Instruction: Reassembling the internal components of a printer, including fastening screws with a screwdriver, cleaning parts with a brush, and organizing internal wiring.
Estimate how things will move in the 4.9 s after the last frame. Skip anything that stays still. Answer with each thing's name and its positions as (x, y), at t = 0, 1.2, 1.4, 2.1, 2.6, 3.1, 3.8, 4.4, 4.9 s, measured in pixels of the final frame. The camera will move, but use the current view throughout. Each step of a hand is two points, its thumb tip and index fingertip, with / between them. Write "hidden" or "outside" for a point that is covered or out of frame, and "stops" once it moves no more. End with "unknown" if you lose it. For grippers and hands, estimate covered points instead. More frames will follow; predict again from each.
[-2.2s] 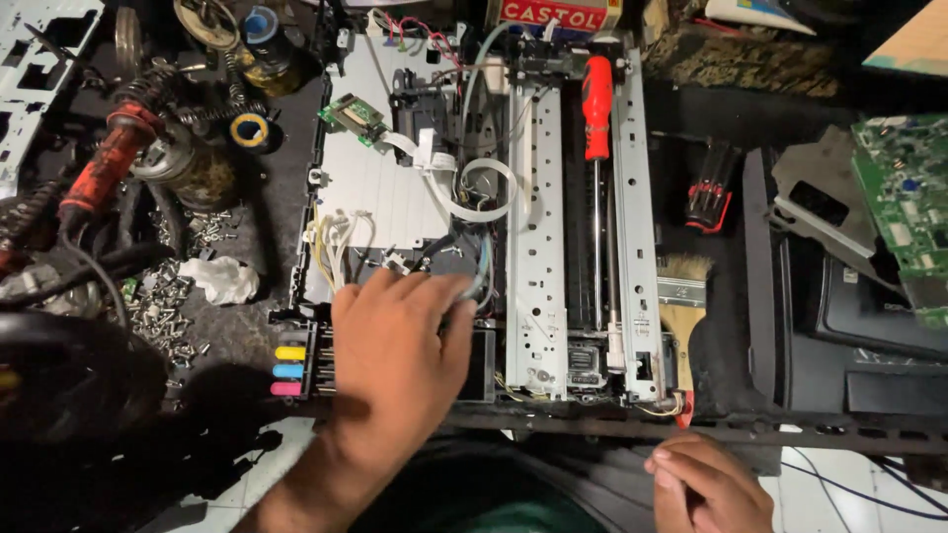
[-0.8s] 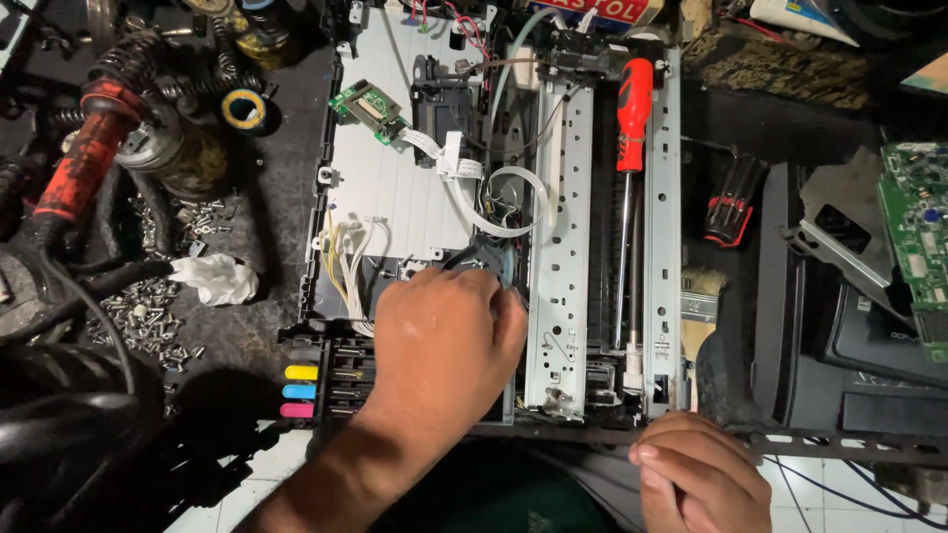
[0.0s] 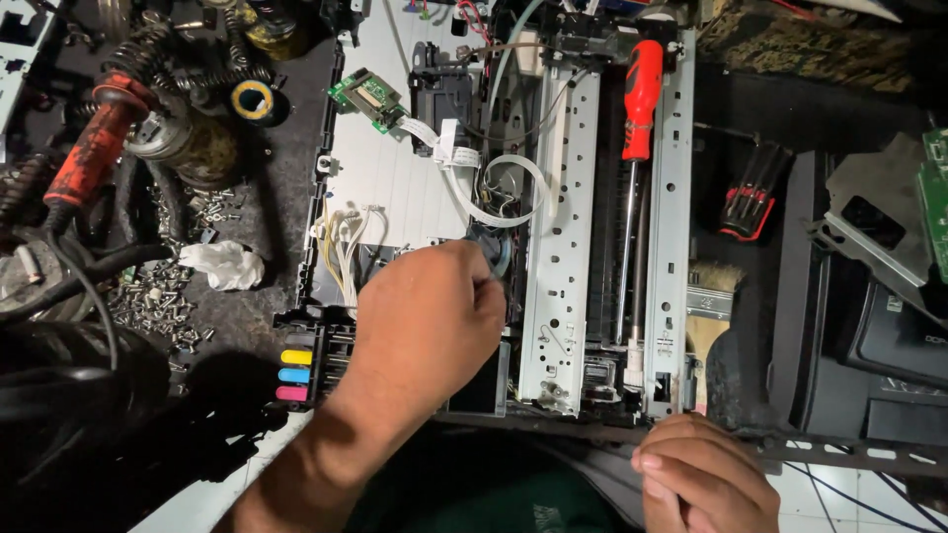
blue-gray flexible ink tubes: (502, 261) (486, 264) (485, 264) (490, 266) (498, 254) (497, 258) (491, 260) (483, 257) (480, 257)
left hand: (474, 286)/(469, 306) (475, 281)/(460, 306) (472, 278)/(456, 303) (470, 283)/(464, 301) (477, 280)/(471, 291) (487, 277)/(478, 292) (480, 281)/(461, 301) (470, 277)/(467, 246) (464, 275)/(464, 239)
right hand: (643, 462)/(635, 444) (519, 304)/(493, 270) (515, 301)/(494, 273) (528, 285)/(499, 264) (542, 281)/(513, 244) (557, 255)/(540, 243) (537, 274)/(506, 256) (527, 290)/(494, 269) (512, 319)/(489, 280)

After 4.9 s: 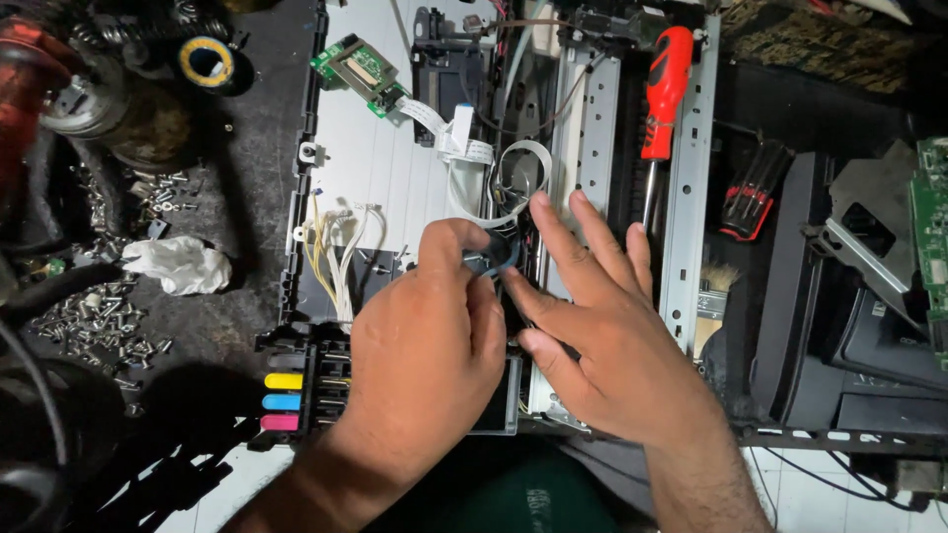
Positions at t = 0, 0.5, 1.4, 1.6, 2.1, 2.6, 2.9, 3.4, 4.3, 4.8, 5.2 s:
blue-gray flexible ink tubes: (496, 268) (504, 283) (510, 288) (510, 286) (503, 283) stops
left hand: (479, 289)/(477, 247) (482, 308)/(479, 256) (495, 309)/(472, 311) (493, 304)/(474, 303) (483, 292)/(470, 305) (492, 303)/(482, 293) (488, 290)/(472, 297) (487, 288)/(471, 305) (483, 304)/(480, 300) (478, 303)/(481, 308) (488, 303)/(483, 307)
right hand: (530, 335)/(502, 292) (546, 311)/(518, 283) (552, 299)/(536, 271) (551, 299)/(537, 274) (555, 298)/(538, 275) (558, 300)/(536, 292) (557, 297)/(534, 289) (554, 298)/(530, 284) (519, 326)/(507, 320) (521, 308)/(517, 319) (515, 337)/(522, 325)

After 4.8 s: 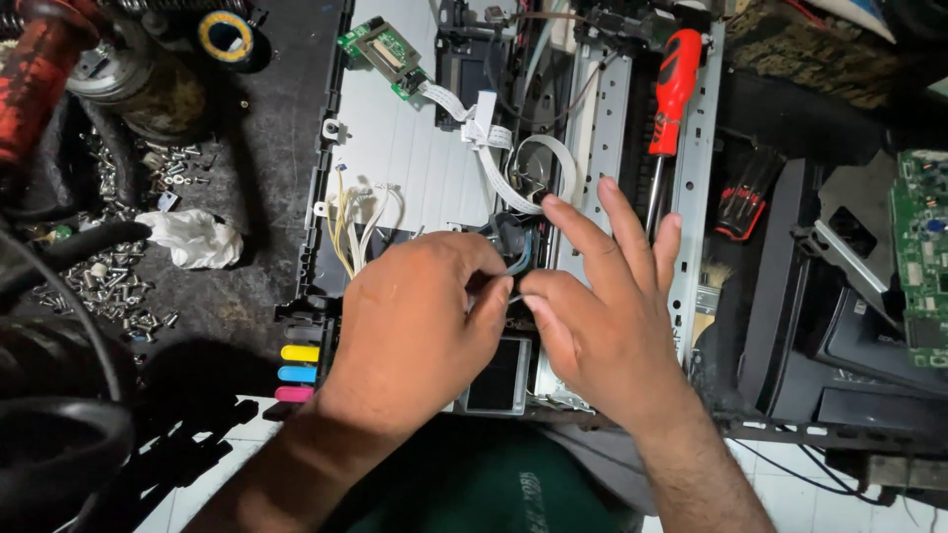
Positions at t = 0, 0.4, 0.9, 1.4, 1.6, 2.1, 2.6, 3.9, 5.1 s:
blue-gray flexible ink tubes: (517, 266) (518, 264) (511, 265) (515, 267) (518, 269) (528, 278) (528, 279) (523, 268) (530, 287)
left hand: (496, 284)/(497, 290) (506, 284)/(499, 289) (495, 278)/(477, 299) (509, 280)/(492, 283) (518, 279)/(502, 280) (521, 298)/(517, 295) (529, 311)/(511, 295) (505, 281)/(502, 289) (519, 305)/(517, 304)
right hand: (534, 292)/(532, 302) (531, 317)/(537, 307) (543, 303)/(525, 272) (573, 284)/(550, 262) (578, 280)/(553, 255) (578, 279)/(555, 263) (575, 307)/(538, 317) (576, 279)/(549, 268) (578, 305)/(537, 314)

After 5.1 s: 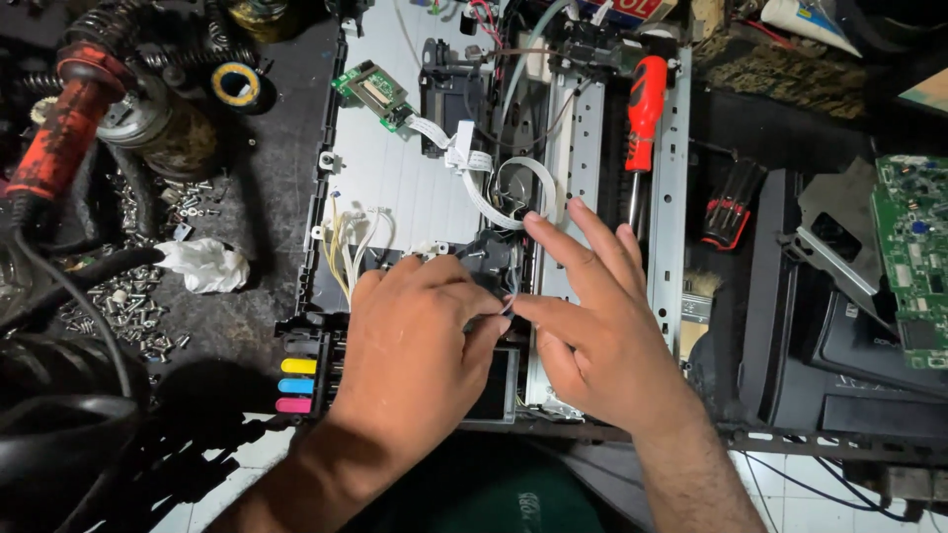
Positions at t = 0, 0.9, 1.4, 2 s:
left hand: (502, 315)/(501, 315) (489, 300)/(495, 317) (491, 303)/(507, 310) (490, 319)/(514, 310)
right hand: (558, 313)/(520, 323) (555, 315)/(521, 271) (561, 303)/(533, 278) (560, 315)/(535, 287)

